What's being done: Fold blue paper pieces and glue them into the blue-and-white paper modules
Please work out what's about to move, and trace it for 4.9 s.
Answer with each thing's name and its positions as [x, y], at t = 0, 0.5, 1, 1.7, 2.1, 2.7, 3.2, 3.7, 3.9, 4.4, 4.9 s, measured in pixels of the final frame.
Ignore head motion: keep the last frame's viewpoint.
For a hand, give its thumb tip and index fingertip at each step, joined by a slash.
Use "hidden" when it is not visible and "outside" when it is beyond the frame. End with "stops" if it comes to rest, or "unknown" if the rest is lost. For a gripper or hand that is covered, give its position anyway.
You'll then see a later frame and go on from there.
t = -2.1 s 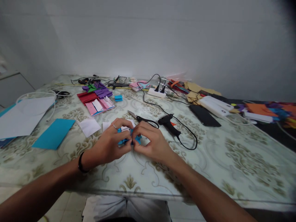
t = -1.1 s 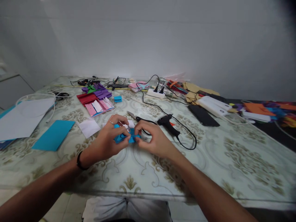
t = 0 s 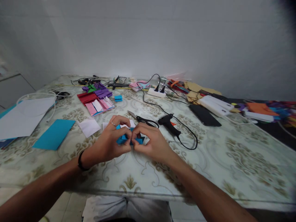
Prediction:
folded blue origami piece: [132, 141] [134, 132] [131, 137] [128, 132] [131, 132] [131, 135] [131, 137] [130, 134] [129, 133] [130, 134] [130, 138]
left hand: [128, 138]/[130, 140] [119, 125]/[120, 127] [131, 137]/[127, 143] [124, 126]/[120, 138] [129, 128]/[127, 137] [128, 133]/[133, 133] [129, 136]/[133, 138] [127, 131]/[127, 134] [127, 130]/[126, 133] [125, 129]/[125, 131] [126, 136]/[128, 137]
right hand: [133, 141]/[134, 142] [143, 135]/[141, 135] [136, 137]/[137, 139] [128, 141]/[127, 130] [135, 131]/[136, 132] [135, 134]/[135, 136] [135, 138]/[136, 139] [142, 134]/[143, 134] [137, 134]/[136, 130] [134, 134]/[134, 135] [132, 138]/[131, 138]

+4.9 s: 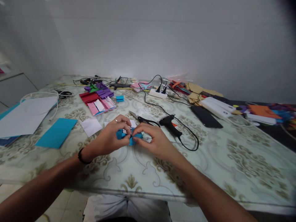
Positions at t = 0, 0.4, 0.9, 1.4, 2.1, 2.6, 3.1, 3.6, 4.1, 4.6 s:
folded blue origami piece: [132, 138] [134, 140] [136, 132] [134, 131] [131, 132] [135, 132] [131, 129] [134, 130] stops
left hand: [128, 136]/[130, 137] [129, 138]/[130, 140] [129, 133]/[132, 129] [131, 135]/[133, 131] [127, 133]/[132, 123] [134, 140]/[136, 130] [131, 132]/[133, 128] [132, 132]/[135, 130] [130, 135]/[135, 131] [130, 136]/[134, 134]
right hand: [134, 137]/[133, 138] [135, 137]/[134, 136] [140, 128]/[141, 126] [137, 128]/[138, 128] [136, 130]/[135, 132] [139, 128]/[137, 127] [140, 137]/[134, 130] [140, 133]/[135, 132] stops

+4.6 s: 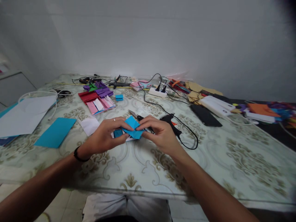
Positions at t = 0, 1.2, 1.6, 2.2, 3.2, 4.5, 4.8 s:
folded blue origami piece: [133, 128] [134, 122] [134, 123] [129, 129] [133, 132] [133, 126] [133, 129]
left hand: [129, 135]/[133, 133] [130, 126]/[125, 120] [128, 127]/[124, 129] [133, 137]/[132, 123] [128, 135]/[128, 137] [134, 130]/[131, 116] [133, 134]/[131, 117]
right hand: [139, 132]/[136, 131] [136, 127]/[140, 129] [136, 128]/[138, 129] [134, 132]/[136, 133] [137, 132]/[137, 135] [136, 128]/[138, 126] [134, 132]/[136, 121]

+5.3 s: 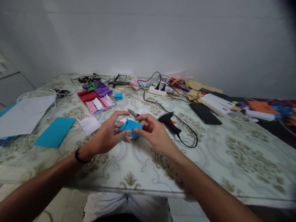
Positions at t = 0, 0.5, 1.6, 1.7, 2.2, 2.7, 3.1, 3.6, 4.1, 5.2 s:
folded blue origami piece: [130, 128] [128, 126] [129, 131] [130, 133] [130, 134] [132, 136] [133, 132] [132, 137] stops
left hand: [132, 132]/[129, 117] [129, 128]/[126, 116] [125, 131]/[127, 132] [126, 131]/[128, 133] [128, 133]/[129, 135] [127, 136]/[127, 140] [124, 132]/[124, 136] [128, 135]/[131, 135] stops
right hand: [132, 130]/[135, 121] [133, 131]/[129, 124] [133, 131]/[131, 126] [133, 133]/[130, 132] [134, 134]/[133, 135] [135, 137]/[134, 138] [142, 133]/[142, 134] [136, 135]/[136, 137] stops

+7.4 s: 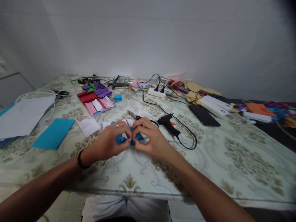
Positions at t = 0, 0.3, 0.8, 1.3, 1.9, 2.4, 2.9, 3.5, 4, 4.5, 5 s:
folded blue origami piece: [132, 141] [131, 137] [132, 132] [131, 130] [130, 132] [128, 140] [126, 137] [130, 131] [127, 128] [130, 131] [131, 137]
left hand: [129, 138]/[131, 140] [128, 137]/[127, 138] [132, 135]/[127, 122] [130, 133]/[127, 130] [126, 131]/[128, 133] [125, 135]/[124, 136] [129, 136]/[128, 126] [130, 138]/[132, 124] [127, 131]/[133, 127] [126, 130]/[129, 134] [128, 135]/[129, 137]
right hand: [133, 138]/[134, 140] [135, 137]/[135, 139] [139, 131]/[138, 131] [136, 130]/[136, 131] [133, 131]/[130, 128] [130, 142]/[131, 141] [133, 143]/[136, 136] [134, 135]/[135, 128] [134, 131]/[133, 131] [134, 132]/[133, 132] [134, 137]/[134, 137]

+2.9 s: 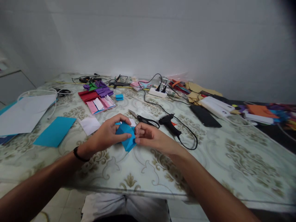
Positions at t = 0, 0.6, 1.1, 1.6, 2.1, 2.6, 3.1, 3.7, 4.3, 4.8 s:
folded blue origami piece: [128, 136] [131, 130] [129, 127] [131, 130] [132, 136] [133, 137] [132, 137] [135, 133] [131, 134] [130, 134]
left hand: [131, 135]/[129, 125] [132, 137]/[134, 123] [129, 130]/[134, 126] [127, 129]/[130, 133] [130, 134]/[131, 136] [129, 135]/[127, 139] [129, 137]/[132, 138] [126, 130]/[126, 131] [133, 136]/[133, 131] [130, 135]/[131, 130]
right hand: [134, 142]/[138, 135] [136, 134]/[136, 127] [136, 131]/[134, 131] [136, 132]/[134, 131] [135, 136]/[135, 136] [142, 137]/[140, 139] [135, 139]/[136, 140] [141, 131]/[143, 131] [135, 133]/[134, 131] [132, 139]/[132, 133]

